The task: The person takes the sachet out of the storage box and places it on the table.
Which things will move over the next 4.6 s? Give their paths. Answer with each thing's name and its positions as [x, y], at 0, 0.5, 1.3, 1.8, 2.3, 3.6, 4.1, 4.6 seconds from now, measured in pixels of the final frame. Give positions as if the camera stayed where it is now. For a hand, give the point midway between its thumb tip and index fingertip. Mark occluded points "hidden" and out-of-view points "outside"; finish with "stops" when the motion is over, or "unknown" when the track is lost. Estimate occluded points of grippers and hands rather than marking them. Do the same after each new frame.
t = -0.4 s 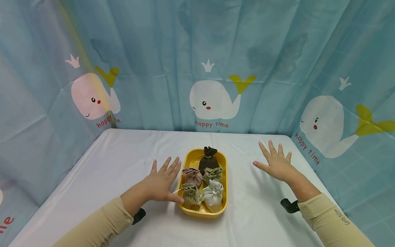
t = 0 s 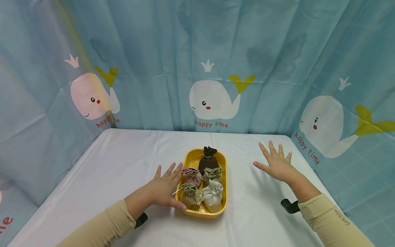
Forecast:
right hand: [255, 154] [253, 153] [252, 151] [246, 148] [233, 150] [216, 177] [213, 189] [210, 191]

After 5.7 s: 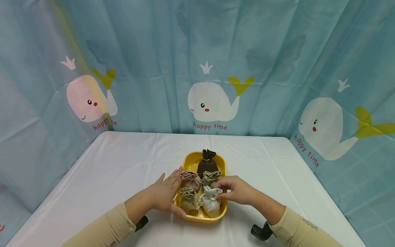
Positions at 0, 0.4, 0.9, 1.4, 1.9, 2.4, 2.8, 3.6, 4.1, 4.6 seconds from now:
white sachet: [210, 200] [212, 199] [214, 192] [217, 186] [223, 174] [235, 159] [237, 160] [237, 163] stops
right hand: [211, 197] [213, 192] [216, 184] [220, 177] [230, 164] [239, 151] [240, 153] [241, 153] [232, 152] [218, 163]

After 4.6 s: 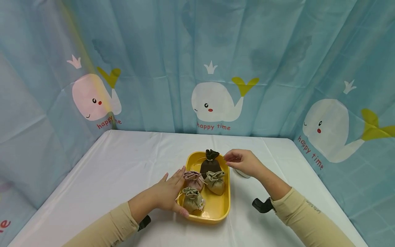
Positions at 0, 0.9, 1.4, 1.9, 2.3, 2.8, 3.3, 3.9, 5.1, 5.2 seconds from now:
khaki sachet: [215, 183] [215, 182] [215, 177] [221, 170] [232, 167] [242, 168] [243, 174] [242, 180] [245, 180] [245, 180]
right hand: [221, 163] [216, 177] [218, 170] [224, 162] [234, 157] [244, 159] [245, 165] [243, 169] [237, 158] [234, 158]

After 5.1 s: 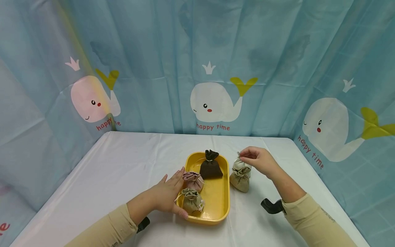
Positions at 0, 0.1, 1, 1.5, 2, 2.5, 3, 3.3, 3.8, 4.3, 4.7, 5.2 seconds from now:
khaki sachet with flower: [193, 201] [193, 201] [193, 201] [193, 201] [193, 201] [192, 201] [192, 199] [195, 195] [198, 190] [206, 180] [213, 172] [230, 161]
right hand: [236, 159] [233, 158] [202, 173] [192, 184] [185, 194] [186, 196] [189, 191] [193, 187] [198, 180] [208, 169] [217, 162] [236, 150]

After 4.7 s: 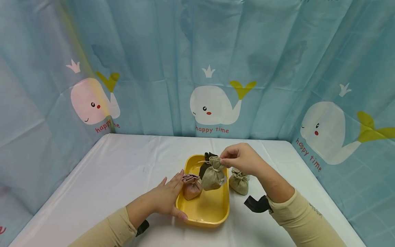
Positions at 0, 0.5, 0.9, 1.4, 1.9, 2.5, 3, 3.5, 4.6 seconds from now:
khaki sachet with flower: [213, 174] [229, 163] [246, 160] [261, 157] [266, 160] [260, 166] stops
right hand: [217, 164] [236, 153] [254, 148] [271, 145] [274, 150] [266, 156] [263, 160] [265, 154] [233, 151]

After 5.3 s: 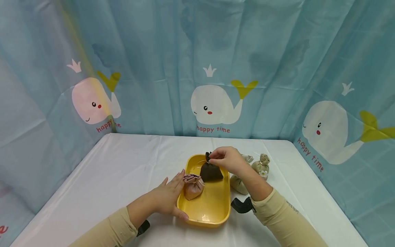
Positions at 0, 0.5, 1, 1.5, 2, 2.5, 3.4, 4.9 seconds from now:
pink sachet: [193, 187] [193, 187] [193, 187] [194, 185] [196, 179] [201, 172] [234, 160] [266, 170]
right hand: [205, 161] [193, 173] [189, 180] [191, 178] [194, 171] [202, 163] [239, 150] [273, 160]

